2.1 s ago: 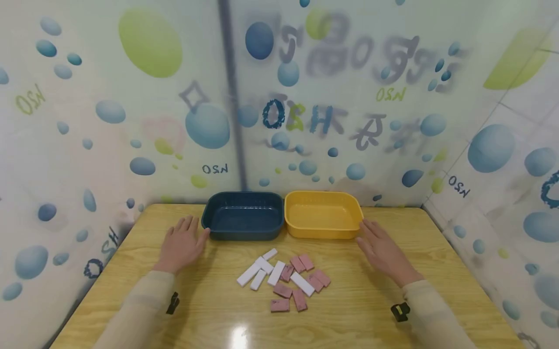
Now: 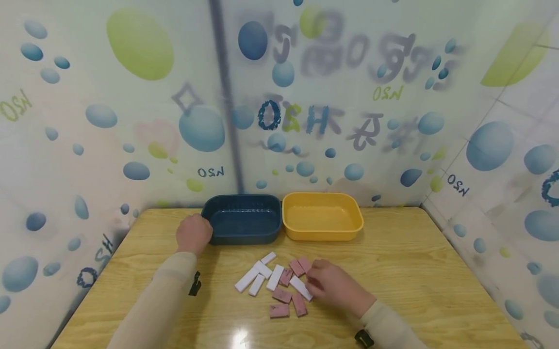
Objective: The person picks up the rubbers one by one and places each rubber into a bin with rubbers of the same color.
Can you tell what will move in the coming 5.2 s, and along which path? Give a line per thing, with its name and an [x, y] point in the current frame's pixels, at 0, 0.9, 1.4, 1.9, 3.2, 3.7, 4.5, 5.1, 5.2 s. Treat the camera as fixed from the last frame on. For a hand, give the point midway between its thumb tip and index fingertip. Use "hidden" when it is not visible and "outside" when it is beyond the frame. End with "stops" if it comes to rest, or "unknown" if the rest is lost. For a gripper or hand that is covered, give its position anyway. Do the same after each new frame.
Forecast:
white rectangular eraser: [301, 288] [300, 287] [300, 287] [301, 282] [294, 243] [288, 232] [279, 226] [270, 225] [269, 225]
right hand: [303, 285] [306, 297] [305, 299] [307, 287] [298, 255] [290, 243] [281, 233] [271, 230] [271, 230]

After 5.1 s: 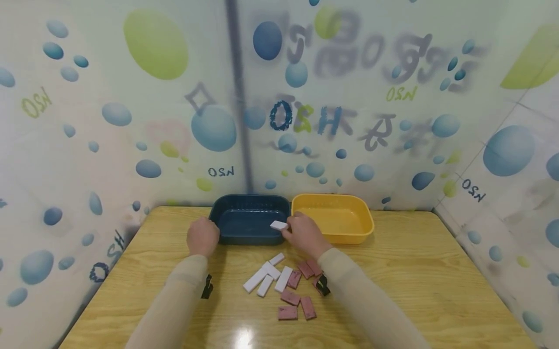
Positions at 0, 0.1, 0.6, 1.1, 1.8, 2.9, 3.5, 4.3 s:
right hand: [281, 231] [280, 231] [278, 231] [281, 233] [281, 255] [280, 277] [280, 278] [282, 269]

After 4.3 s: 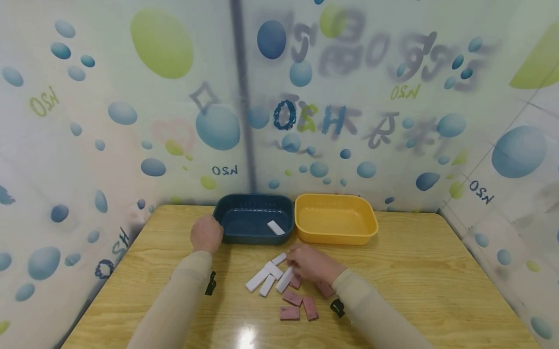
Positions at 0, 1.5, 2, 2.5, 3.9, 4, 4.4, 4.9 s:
white rectangular eraser: [286, 279] [281, 231] [278, 228] [274, 229] [270, 235] stops
right hand: [284, 269] [285, 232] [281, 228] [276, 229] [268, 229] [269, 229] [275, 236] [276, 247]

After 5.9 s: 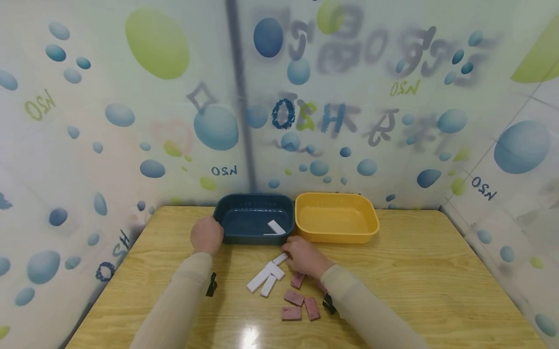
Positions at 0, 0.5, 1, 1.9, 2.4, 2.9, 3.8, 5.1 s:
white rectangular eraser: [280, 259] [281, 259] [281, 259] [277, 250] [275, 237] [276, 230] [276, 229] hidden
right hand: [280, 256] [279, 257] [281, 257] [277, 249] [276, 239] [276, 235] [275, 233] [272, 249]

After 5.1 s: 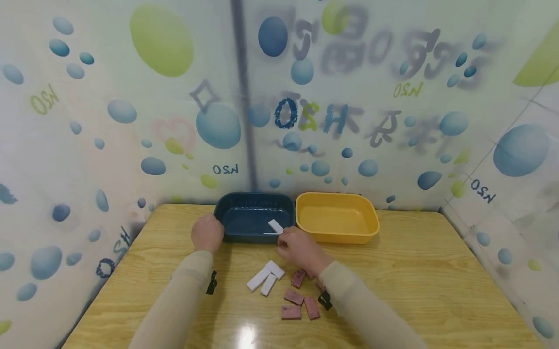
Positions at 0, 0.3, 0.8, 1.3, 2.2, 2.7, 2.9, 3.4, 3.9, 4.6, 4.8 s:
white rectangular eraser: [276, 269] [276, 269] [276, 269] [275, 269] [275, 266] [275, 256] [273, 250] [271, 239] [274, 227] [279, 220] [281, 220]
right hand: [273, 249] [272, 258] [274, 274] [276, 277] [281, 272] [276, 259] [274, 253] [273, 241] [275, 231] [279, 224] [280, 223]

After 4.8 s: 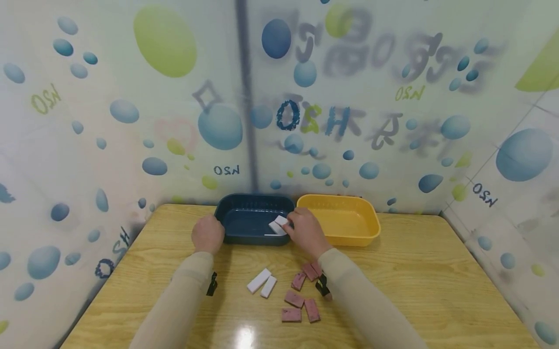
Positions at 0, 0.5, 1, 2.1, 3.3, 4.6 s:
right hand: [281, 224] [284, 225] [285, 223] [277, 239] [267, 278] [271, 284]

